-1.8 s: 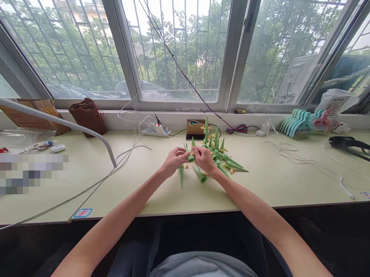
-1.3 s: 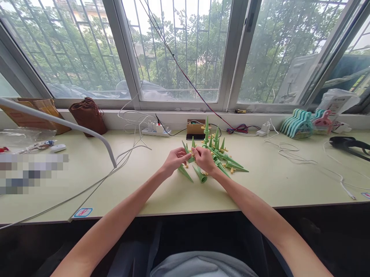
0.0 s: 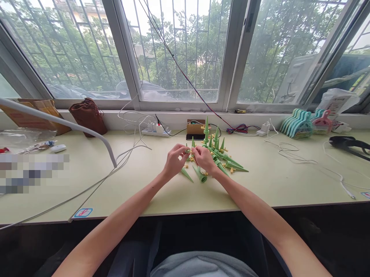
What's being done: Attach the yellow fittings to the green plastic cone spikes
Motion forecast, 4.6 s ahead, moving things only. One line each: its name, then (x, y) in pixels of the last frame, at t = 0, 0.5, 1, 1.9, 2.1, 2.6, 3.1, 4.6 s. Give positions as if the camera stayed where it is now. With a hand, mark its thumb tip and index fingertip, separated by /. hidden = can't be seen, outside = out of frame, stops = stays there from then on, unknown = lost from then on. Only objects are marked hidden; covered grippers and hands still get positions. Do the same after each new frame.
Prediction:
left hand: (190, 153)/(192, 152) (186, 147)/(185, 147) (192, 153)/(188, 150) (189, 148)/(187, 146) (186, 145)/(187, 152) (191, 149)/(189, 151) (193, 157)/(191, 147) (190, 150)/(188, 152)

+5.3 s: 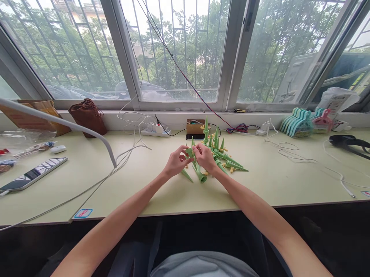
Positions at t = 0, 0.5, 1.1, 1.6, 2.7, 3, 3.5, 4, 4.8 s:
left hand: (195, 159)/(190, 152) (192, 152)/(188, 151) (190, 151)/(186, 147) (187, 145)/(189, 162) (192, 158)/(192, 158) (192, 153)/(190, 151) (191, 149)/(189, 161) (192, 155)/(189, 160) (190, 150)/(190, 153)

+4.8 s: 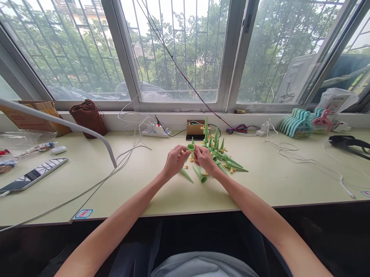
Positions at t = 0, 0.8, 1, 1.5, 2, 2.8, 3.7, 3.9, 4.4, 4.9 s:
green plastic cone spike: (191, 148) (187, 154) (186, 155) (188, 148) stops
left hand: (190, 151)/(190, 153) (187, 148)/(189, 160) (187, 149)/(187, 159) (191, 154)/(187, 160) (192, 158)/(193, 160) stops

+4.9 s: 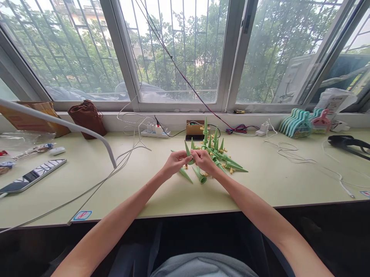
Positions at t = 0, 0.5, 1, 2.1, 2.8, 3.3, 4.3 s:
left hand: (193, 157)/(193, 160) (192, 155)/(192, 161) (191, 152)/(193, 157) (186, 149)/(188, 160) (188, 150)/(189, 160) (185, 147)/(186, 153) (186, 148)/(185, 155)
right hand: (190, 150)/(197, 161) (191, 150)/(197, 159) (188, 153)/(195, 159) (184, 161)/(191, 164) (183, 162)/(190, 164) (187, 163)/(187, 163) (186, 168)/(187, 169)

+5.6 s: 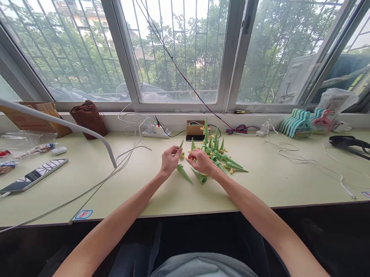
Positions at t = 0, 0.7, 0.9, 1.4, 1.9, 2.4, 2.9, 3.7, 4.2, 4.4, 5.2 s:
left hand: (183, 149)/(182, 151) (186, 149)/(185, 152) (187, 149)/(185, 153) (190, 152)/(188, 155) stops
right hand: (188, 160)/(189, 162) (188, 157)/(188, 159) (189, 155)/(189, 158) (191, 152)/(192, 157) stops

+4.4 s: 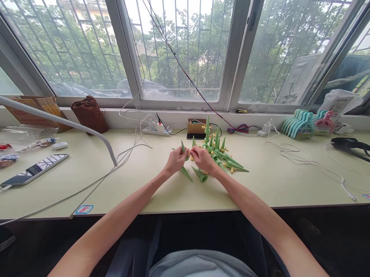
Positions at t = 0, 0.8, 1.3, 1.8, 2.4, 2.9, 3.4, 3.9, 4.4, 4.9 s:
left hand: (190, 150)/(188, 154) (191, 151)/(189, 155) (190, 149)/(188, 154) (191, 150)/(189, 155) (191, 150)/(189, 154) (190, 149)/(188, 152) (185, 146)/(179, 153) (183, 148)/(176, 155) (184, 154)/(180, 158) (183, 157)/(178, 160)
right hand: (191, 151)/(192, 157) (191, 151)/(196, 159) (191, 152)/(192, 157) (190, 151)/(194, 159) (191, 151)/(196, 159) (192, 150)/(196, 158) (191, 149)/(199, 158) (192, 148)/(199, 158) (193, 148)/(199, 156) (197, 149)/(199, 152)

